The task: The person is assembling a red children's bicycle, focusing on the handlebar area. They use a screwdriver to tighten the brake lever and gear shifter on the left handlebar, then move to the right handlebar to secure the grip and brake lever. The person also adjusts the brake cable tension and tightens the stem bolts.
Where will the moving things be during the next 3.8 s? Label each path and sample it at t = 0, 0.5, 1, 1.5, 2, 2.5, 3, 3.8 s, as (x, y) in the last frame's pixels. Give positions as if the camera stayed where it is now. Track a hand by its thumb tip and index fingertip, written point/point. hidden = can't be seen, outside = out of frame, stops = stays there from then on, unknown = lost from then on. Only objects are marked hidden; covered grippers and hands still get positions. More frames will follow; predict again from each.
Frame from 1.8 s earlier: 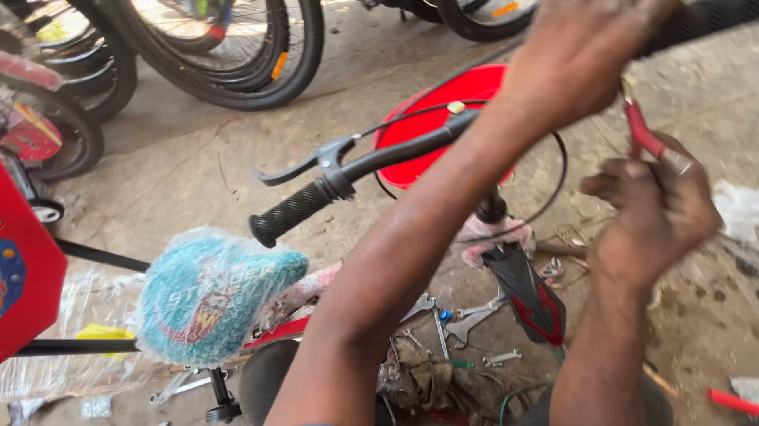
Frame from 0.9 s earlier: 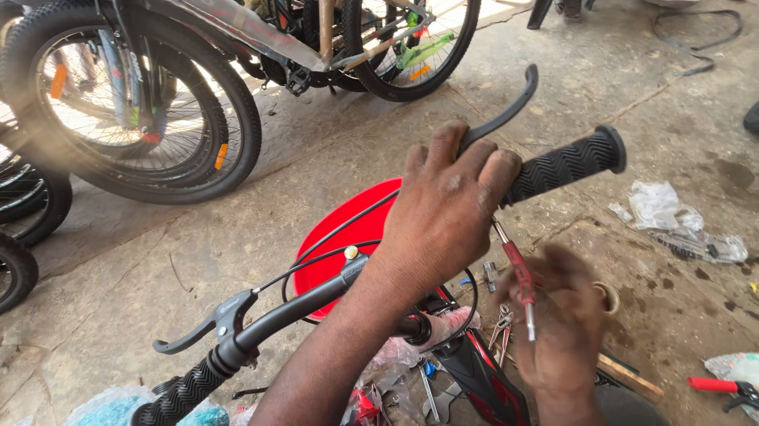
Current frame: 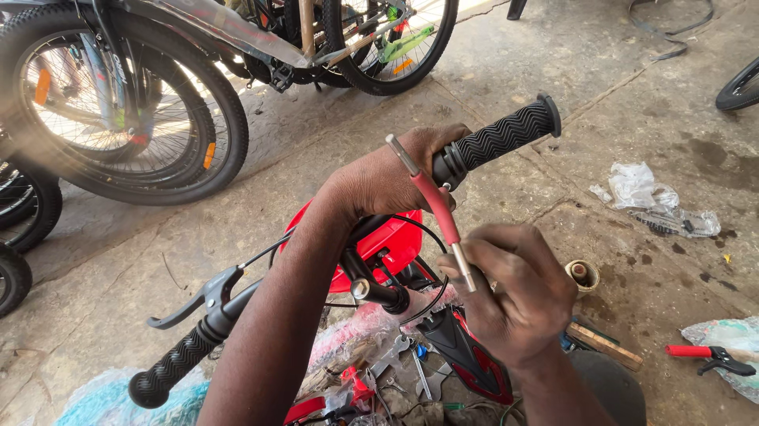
red Y-shaped hex wrench: (436, 207) (437, 206) (443, 236) (437, 192) (407, 189) (399, 183) (464, 221) (430, 207)
left hand: (447, 203)/(467, 158) (459, 205)/(472, 157) (467, 199)/(481, 146) (474, 201)/(477, 138) (456, 201)/(462, 158) (454, 205)/(467, 160) (459, 197)/(463, 179) (458, 208)/(458, 182)
right hand: (454, 271)/(473, 247) (430, 234)/(417, 173) (454, 276)/(445, 258) (444, 156)/(438, 105) (439, 192)/(380, 126) (446, 259)/(389, 178) (472, 304)/(482, 213) (457, 301)/(445, 253)

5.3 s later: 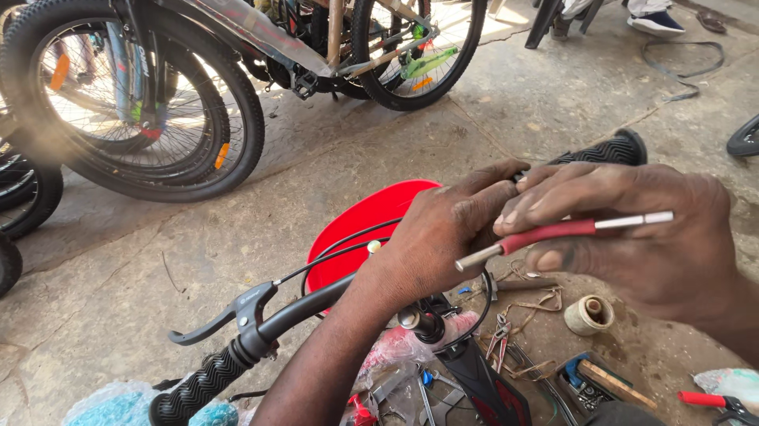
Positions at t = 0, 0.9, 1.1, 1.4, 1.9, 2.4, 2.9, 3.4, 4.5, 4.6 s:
red Y-shaped hex wrench: (551, 233) (521, 269) (523, 278) (519, 290) (513, 287) (507, 287) (506, 282) (533, 343) outside outside
black handlebar of the red children's bicycle: (379, 267) (378, 264) (374, 267) (375, 264) (362, 262) (350, 263) (345, 262) (349, 250) stops
black brake lever: hidden hidden (555, 200) (555, 200) (553, 197) (541, 198) (541, 197) (536, 224) stops
left hand: (505, 235)/(520, 204) (514, 239)/(530, 214) (518, 223)/(525, 212) (513, 221)/(514, 209) (519, 206)/(488, 193) (506, 206)/(491, 192) (501, 209)/(485, 193) (537, 284)/(511, 256) (428, 387)/(438, 375) (436, 400)/(444, 389)
right hand: (536, 277)/(532, 228) (536, 213)/(513, 223) (542, 220)/(510, 206) (537, 228)/(512, 216) (523, 225)/(504, 227) (512, 224)/(494, 217) (513, 221)/(493, 215) (547, 257)/(517, 278) (483, 413)/(472, 422) (460, 409)/(451, 408)

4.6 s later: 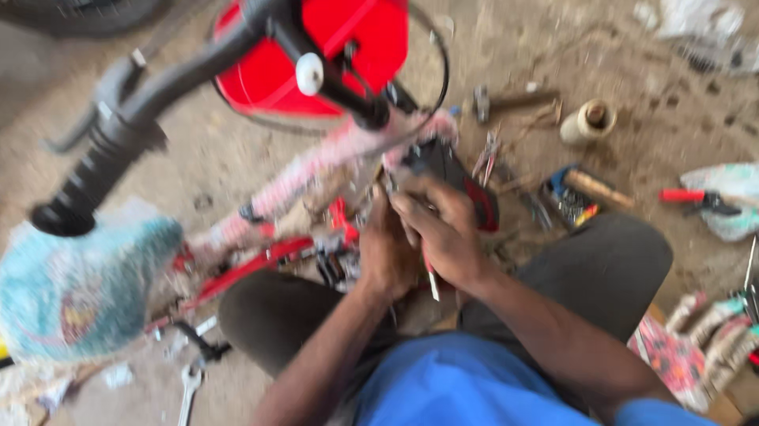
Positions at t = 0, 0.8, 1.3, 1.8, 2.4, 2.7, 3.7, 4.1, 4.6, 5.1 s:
red Y-shaped hex wrench: (428, 260) (361, 252) (376, 293) (302, 309) outside outside outside outside outside hidden
black handlebar of the red children's bicycle: (268, 14) (268, 14) (268, 14) (268, 14) (279, 36) (277, 42) (269, 40) (264, 38) (258, 19) (234, 20)
thin metal spoke: hidden hidden hidden hidden hidden (466, 17) (459, 1) (480, 135) (434, 159) (294, 93)
left hand: (393, 201)/(405, 193) (338, 187)/(375, 201) (391, 224)/(393, 230) (401, 233)/(402, 199) outside outside outside outside outside outside
right hand: (407, 201)/(402, 202) (386, 234)/(388, 237) (383, 202)/(377, 206) (403, 226)/(394, 231) (487, 181)/(471, 166) (472, 78)/(463, 49) (471, 55)/(465, 23) (478, 78)/(448, 72) (457, 26)/(416, 35) outside

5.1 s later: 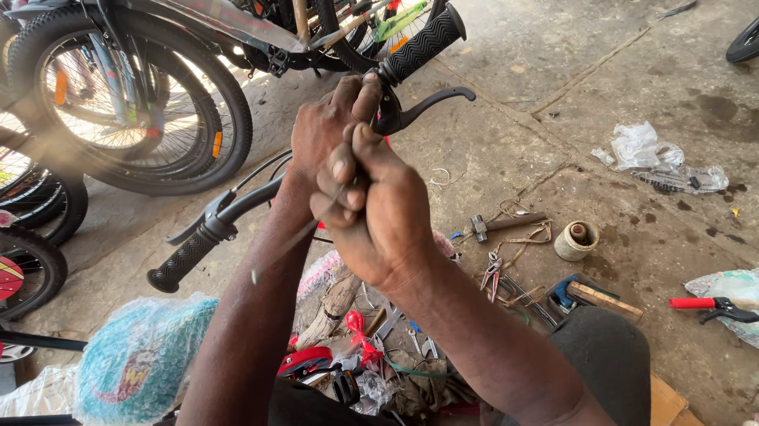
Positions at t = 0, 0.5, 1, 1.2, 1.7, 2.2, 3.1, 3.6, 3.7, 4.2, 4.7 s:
red Y-shaped hex wrench: hidden hidden hidden hidden (371, 364) (391, 360) (410, 361) (445, 357) (451, 353) (461, 348) (448, 346)
thin metal spoke: (326, 211) (243, 152) (398, 367) hidden hidden hidden hidden hidden hidden hidden hidden
small silver bolt: hidden hidden hidden hidden (414, 321) (409, 296) (414, 292) (447, 288) (447, 287) (451, 285) (454, 282)
left hand: (366, 112)/(377, 73) (367, 113)/(361, 90) (335, 257)/(335, 248) (374, 291)/(376, 296) (365, 296)/(374, 294) (388, 294)/(399, 287) (409, 299)/(414, 289) (441, 291)/(450, 282) (448, 290)/(454, 283) (460, 286)/(464, 276) (453, 287)/(456, 273)
right hand: (369, 142)/(357, 157) (319, 82)/(306, 102) (388, 381)/(386, 369) (413, 355)/(409, 343) (410, 327)/(406, 308) (409, 306)/(406, 286) (420, 294)/(420, 288) (459, 288)/(453, 295) (464, 290)/(457, 295) (476, 280)/(468, 285) (464, 285)/(463, 283)

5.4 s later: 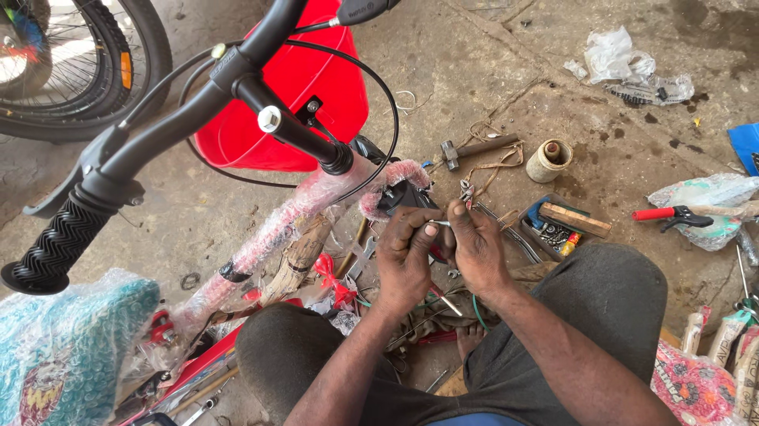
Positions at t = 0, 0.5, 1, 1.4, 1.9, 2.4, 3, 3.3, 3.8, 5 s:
red Y-shaped hex wrench: (438, 292) (446, 294) (445, 295) (466, 295) (608, 255) (588, 238) (600, 227) (600, 224) (596, 222) (407, 344)
small silver bolt: (440, 222) (441, 222) hidden hidden hidden hidden hidden hidden hidden (425, 261)
left hand: (434, 224)/(438, 214) (438, 225)/(440, 219) (438, 225)/(440, 219) (454, 211)/(453, 206) (687, 172)/(674, 174) (623, 163)/(610, 169) (621, 152)/(612, 159) (623, 150)/(613, 158) (616, 147)/(607, 154) (411, 261)/(417, 262)
right hand: (458, 207)/(442, 232) (453, 215)/(442, 200) (451, 216)/(445, 199) (467, 204)/(463, 193) (700, 172)/(690, 165) (562, 282)/(563, 280) (557, 245)/(588, 236) (552, 238)/(598, 228) (547, 241)/(570, 219) (432, 269)/(426, 252)

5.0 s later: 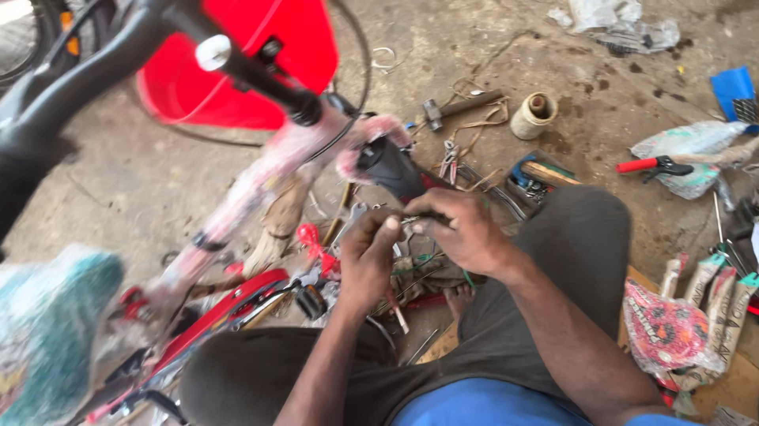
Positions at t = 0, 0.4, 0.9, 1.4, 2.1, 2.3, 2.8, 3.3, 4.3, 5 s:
red Y-shaped hex wrench: (394, 304) (374, 299) (366, 291) (380, 295) (372, 287) (371, 286) (374, 287) (373, 291) hidden hidden
small silver bolt: (408, 220) (381, 200) (379, 207) (377, 207) (376, 206) (374, 206) (376, 208) (383, 208) hidden (415, 155)
left hand: (394, 221)/(400, 223) (374, 209)/(381, 214) (368, 200)/(369, 225) (369, 202)/(375, 221) (366, 201)/(370, 216) (366, 201)/(372, 216) (368, 202)/(376, 219) (367, 205)/(380, 227) (393, 222)/(390, 236) (460, 280)/(465, 296)
right hand: (415, 227)/(408, 210) (422, 216)/(414, 202) (388, 212)/(387, 207) (387, 206)/(372, 199) (386, 211)/(371, 198) (383, 213)/(369, 197) (382, 209)/(373, 203) (381, 215)/(378, 207) (397, 233)/(391, 219) (432, 162)/(428, 148)

